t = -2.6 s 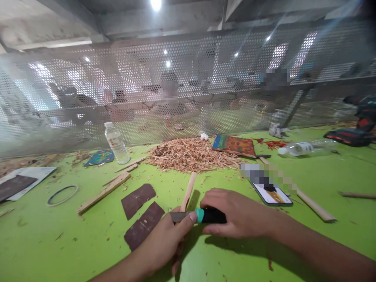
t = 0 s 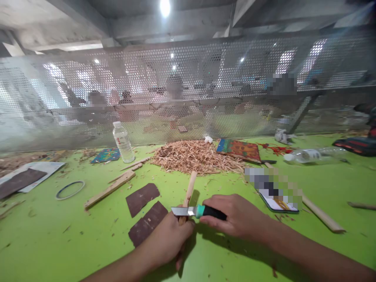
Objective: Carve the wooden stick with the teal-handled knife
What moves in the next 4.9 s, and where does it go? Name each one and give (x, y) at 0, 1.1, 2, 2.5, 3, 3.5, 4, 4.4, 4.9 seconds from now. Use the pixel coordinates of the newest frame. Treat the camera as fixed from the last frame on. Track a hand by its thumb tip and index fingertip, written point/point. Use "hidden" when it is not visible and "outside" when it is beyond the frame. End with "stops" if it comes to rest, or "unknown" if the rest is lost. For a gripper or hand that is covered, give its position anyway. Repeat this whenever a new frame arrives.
teal and black utility knife: (201, 211) (198, 215) (201, 212) (205, 198) (203, 221) (201, 212) (202, 218) (202, 213) (202, 212)
left hand: (196, 224)/(193, 228) (198, 231)/(195, 231) (200, 212)/(198, 227) (206, 222)/(198, 217) (209, 231)/(193, 220) (201, 213)/(195, 221) (208, 226)/(192, 220) (204, 218)/(196, 223) (205, 215)/(198, 223)
right hand: (202, 218)/(208, 215) (199, 223)/(207, 222) (199, 220)/(212, 221) (204, 204)/(215, 205) (205, 232)/(215, 228) (202, 222)/(209, 221) (204, 231)/(214, 229) (202, 225)/(209, 224) (202, 223)/(208, 220)

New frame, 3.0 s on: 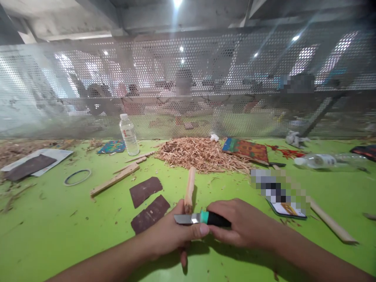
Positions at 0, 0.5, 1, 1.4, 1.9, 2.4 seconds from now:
teal and black utility knife: (205, 218) (203, 209) (204, 215) (204, 211) (204, 209) (206, 214)
left hand: (211, 228)/(194, 217) (204, 210)/(196, 218) (210, 223)/(194, 216) (207, 215)/(198, 219) (207, 213)/(199, 219) (212, 224)/(194, 213)
right hand: (206, 229)/(216, 226) (204, 218)/(211, 218) (205, 228)/(215, 227) (204, 222)/(211, 221) (204, 220)/(209, 217) (206, 224)/(216, 226)

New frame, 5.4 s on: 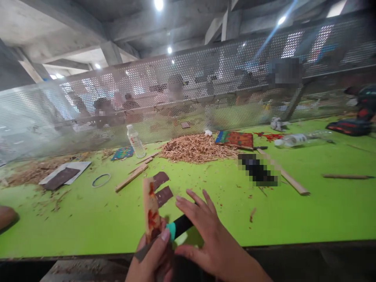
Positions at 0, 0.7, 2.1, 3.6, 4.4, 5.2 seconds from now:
teal and black utility knife: (172, 230) (193, 210) (206, 201) (220, 196) (205, 174) (201, 173)
flat wooden stick with red-orange stains: (152, 223) (180, 208) (173, 204) hidden hidden (184, 190)
left hand: (166, 232)/(168, 231) (188, 221)/(184, 204) (174, 214)/(180, 201) unknown
right hand: (176, 249)/(173, 208) (196, 218)/(192, 204) (208, 207)/(204, 200) (220, 190)/(214, 201) (197, 181)/(201, 186) (201, 167)/(197, 181)

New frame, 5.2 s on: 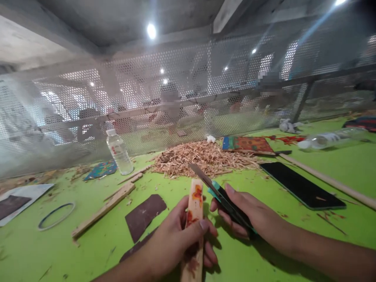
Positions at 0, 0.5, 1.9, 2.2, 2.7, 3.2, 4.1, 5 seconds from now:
teal and black utility knife: (221, 197) (221, 199) (217, 200) (216, 200) (216, 201) (216, 204) (215, 214) (216, 216)
flat wooden stick with red-orange stains: (194, 235) (191, 234) (182, 236) (181, 238) (177, 241) (177, 241) (180, 236) (183, 235)
left hand: (212, 218)/(206, 207) (209, 223)/(202, 198) (186, 198)/(199, 230) (189, 199)/(194, 230) (188, 198)/(196, 222) (189, 199)/(199, 223) (186, 200)/(199, 222) (187, 200)/(196, 217)
right hand: (222, 186)/(214, 212) (221, 191)/(222, 219) (218, 199)/(227, 222) (218, 200)/(229, 221) (217, 204)/(225, 224) (214, 209)/(223, 225) (213, 218)/(232, 239) (214, 209)/(232, 239)

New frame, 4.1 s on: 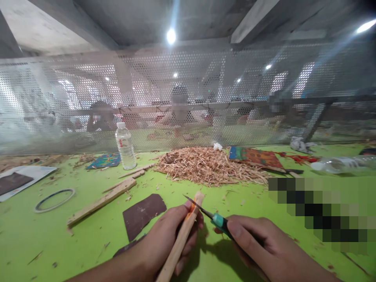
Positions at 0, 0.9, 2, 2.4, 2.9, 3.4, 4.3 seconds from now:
teal and black utility knife: (221, 223) (222, 227) (219, 209) (216, 216) (212, 223) (209, 218) (211, 211)
flat wooden stick with red-orange stains: (180, 241) (183, 240) (189, 235) (187, 238) (186, 241) (185, 241) (183, 251)
left hand: (190, 204)/(201, 229) (191, 204)/(198, 224) (204, 216)/(197, 205) (211, 222)/(202, 225) (217, 222)/(201, 235) (210, 209)/(199, 234) (215, 213)/(201, 234)
right hand: (220, 227)/(237, 254) (222, 218)/(237, 254) (218, 218)/(216, 219) (217, 225)/(218, 227) (215, 235)/(213, 231) (211, 229)/(214, 229) (214, 221)/(224, 222)

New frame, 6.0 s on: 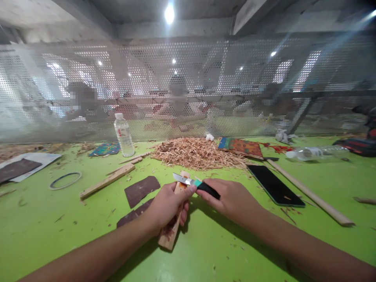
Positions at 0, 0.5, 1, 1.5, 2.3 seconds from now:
teal and black utility knife: (198, 185) (210, 170) (202, 186) (199, 185) (202, 184)
right hand: (199, 192)/(205, 193) (209, 174)/(212, 178) (202, 193)/(209, 196) (200, 193)/(206, 194) (203, 190)/(209, 194)

